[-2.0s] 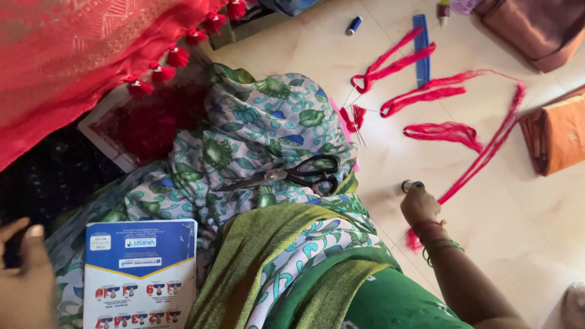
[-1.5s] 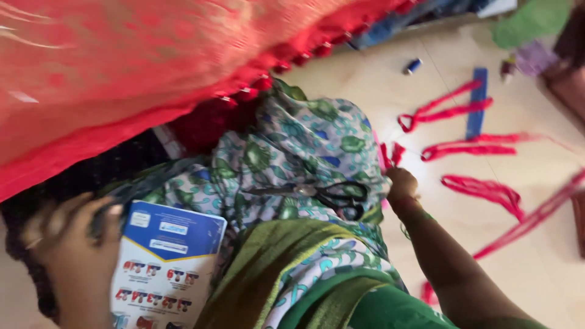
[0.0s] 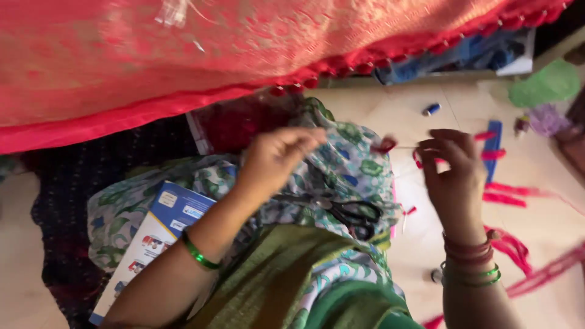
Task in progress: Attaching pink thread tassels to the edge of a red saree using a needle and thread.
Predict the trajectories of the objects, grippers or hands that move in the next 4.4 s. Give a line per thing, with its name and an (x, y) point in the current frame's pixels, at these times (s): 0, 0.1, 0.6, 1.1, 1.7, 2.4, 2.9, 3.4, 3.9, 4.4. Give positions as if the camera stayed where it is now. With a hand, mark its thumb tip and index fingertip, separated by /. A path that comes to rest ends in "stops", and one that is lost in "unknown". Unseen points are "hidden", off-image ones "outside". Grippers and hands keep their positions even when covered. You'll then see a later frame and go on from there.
small pink tassel with needle: (386, 145) (361, 162) (306, 177) (321, 142) (299, 155) (288, 163) (279, 170) (288, 162) (299, 153) (315, 119)
red saree with gold pattern: (210, 55) (210, 55) (210, 55) (210, 55) (231, 49) (227, 60) (230, 58) (236, 52) (232, 51) (231, 49)
left hand: (312, 141)/(320, 138) (331, 159)/(336, 146) (321, 160)/(324, 155) (306, 160)/(299, 137) (276, 128)/(283, 124) (276, 149)/(280, 130) (280, 132)/(295, 144) (303, 133)/(313, 128) (295, 126)/(315, 128) (300, 132)/(312, 133)
right hand: (425, 150)/(426, 147) (384, 149)/(385, 141) (323, 140)/(323, 135) (353, 94)/(353, 91) (301, 135)/(295, 137) (301, 146)/(298, 139) (297, 152)/(290, 139) (311, 126)/(313, 115) (339, 107)/(351, 107) (360, 95)/(375, 89)

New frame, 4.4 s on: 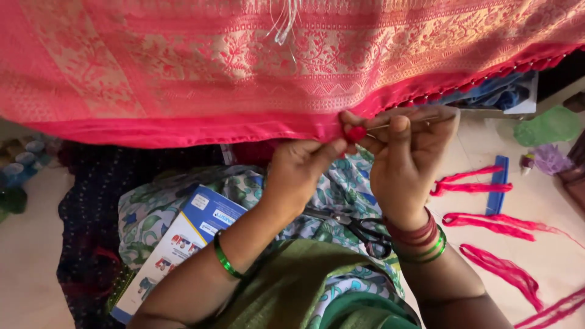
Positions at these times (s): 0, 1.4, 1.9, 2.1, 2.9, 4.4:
small pink tassel with needle: (356, 133) (349, 142) (348, 139) (341, 145) (326, 141) (330, 135)
red saree with gold pattern: (283, 69) (279, 64) (285, 69) (285, 86) (269, 77) (270, 70)
pink plastic comb: hidden hidden hidden hidden (407, 198) (319, 181)
left hand: (341, 144)/(350, 146) (331, 137)/(336, 146) (315, 141)/(310, 130) (319, 140)/(322, 137) (310, 127)/(317, 112) (317, 141)/(326, 145)
right hand: (401, 116)/(413, 113) (329, 149)/(329, 147) (334, 138)/(321, 144) (322, 147)/(317, 138) (401, 207)/(404, 208) (342, 163)/(338, 159)

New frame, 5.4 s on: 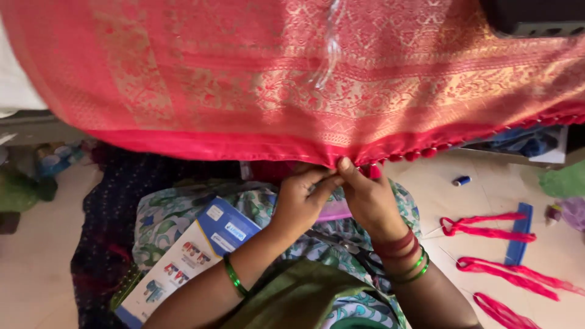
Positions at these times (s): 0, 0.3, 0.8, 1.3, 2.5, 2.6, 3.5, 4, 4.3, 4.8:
small pink tassel with needle: (362, 167) (366, 167) (360, 165) (358, 167) (349, 163) (351, 163) (361, 166) (339, 149) (350, 160) (366, 175)
red saree with gold pattern: (302, 82) (301, 79) (299, 77) (287, 74) (309, 97) (307, 97) (312, 92) (298, 90) (304, 92) (306, 101)
thin silver thread strand: hidden hidden hidden hidden (396, 167) (391, 165) (346, 146) (326, 127) (334, 129) (338, 144)
left hand: (337, 178)/(338, 167) (350, 171)/(352, 167) (345, 161)/(349, 160) (346, 169)/(350, 167) (332, 161)/(342, 164) (337, 161)/(345, 161) (343, 160)/(350, 164) (322, 144)/(331, 145) (330, 153)/(340, 154) (344, 178)/(354, 177)
right hand: (348, 160)/(339, 152) (356, 169)/(341, 169) (418, 89)/(420, 96) (347, 74)/(323, 74) (418, 207)/(416, 205) (416, 205)/(416, 203) (356, 203)/(359, 198) (461, 224)/(454, 224) (563, 240)/(544, 243) (341, 223)/(333, 193)

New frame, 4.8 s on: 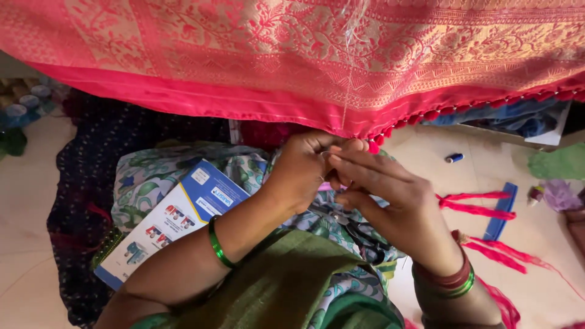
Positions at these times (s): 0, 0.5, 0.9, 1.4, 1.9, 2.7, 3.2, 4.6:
small pink tassel with needle: (372, 146) (367, 145) (364, 144) (354, 135) (357, 142) (338, 134) (345, 137) hidden
red saree with gold pattern: (311, 59) (308, 55) (311, 67) (300, 55) (314, 48) (294, 38) (290, 44) (297, 47)
thin silver thread strand: (346, 110) (330, 143) (319, 167) (340, 180) (365, 162) (346, 154) (333, 148) hidden
left hand: (348, 149)/(359, 149) (349, 144)/(352, 155) (346, 138)/(355, 143) (335, 130)/(348, 135) (345, 140)/(344, 147) (321, 133)/(328, 136) (327, 139)/(325, 138) (331, 144)/(332, 140)
right hand: (344, 196)/(338, 163) (367, 146)/(368, 133) (343, 201)/(348, 193) (372, 217)/(373, 211) (391, 185)/(388, 160) (316, 121)/(317, 115) (341, 114)/(334, 106) (351, 143)/(345, 130)

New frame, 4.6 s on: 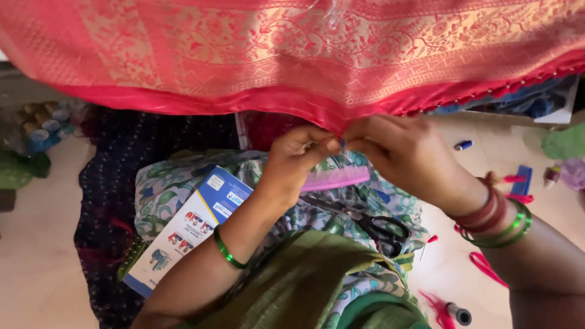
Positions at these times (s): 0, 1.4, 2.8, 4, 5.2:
red saree with gold pattern: (297, 55) (307, 63) (313, 50) (306, 59) (300, 63)
left hand: (335, 147)/(336, 144) (345, 149)/(335, 139) (339, 148)/(338, 145) (353, 168)/(350, 158) (341, 132)/(340, 131)
right hand: (355, 146)/(349, 134) (354, 137)/(350, 137) (366, 139)/(360, 128) (354, 152)/(357, 147) (358, 150)/(355, 140)

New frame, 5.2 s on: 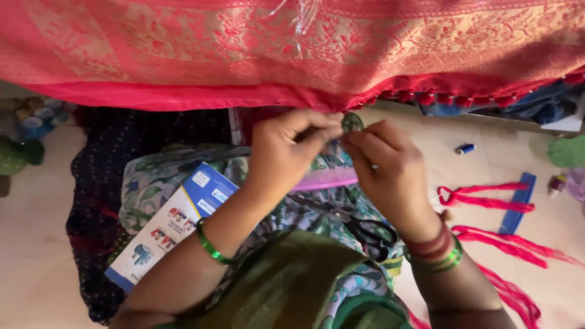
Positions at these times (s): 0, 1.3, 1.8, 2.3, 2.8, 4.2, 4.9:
small pink tassel with needle: hidden hidden hidden (341, 151) hidden (316, 121) (320, 111)
red saree with gold pattern: (288, 50) (286, 47) (285, 45) (286, 52) (294, 45) (284, 46) (295, 38)
black-handled scissors: (348, 219) (348, 219) (348, 219) (348, 219) (348, 219) (383, 204) (411, 186)
thin silver thread strand: hidden hidden hidden (347, 146) (344, 140) (313, 122) hidden
left hand: (331, 126)/(330, 125) (333, 145)/(327, 140) (340, 152)/(334, 146) (320, 131)/(313, 133) (318, 147)/(314, 150) (304, 132)/(296, 136) (304, 123)/(309, 115)
right hand: (349, 145)/(346, 135) (381, 135)/(382, 126) (351, 151)/(354, 139) (377, 148)/(385, 147) (361, 156)/(360, 154) (406, 252)/(406, 245) (419, 230)/(433, 208)

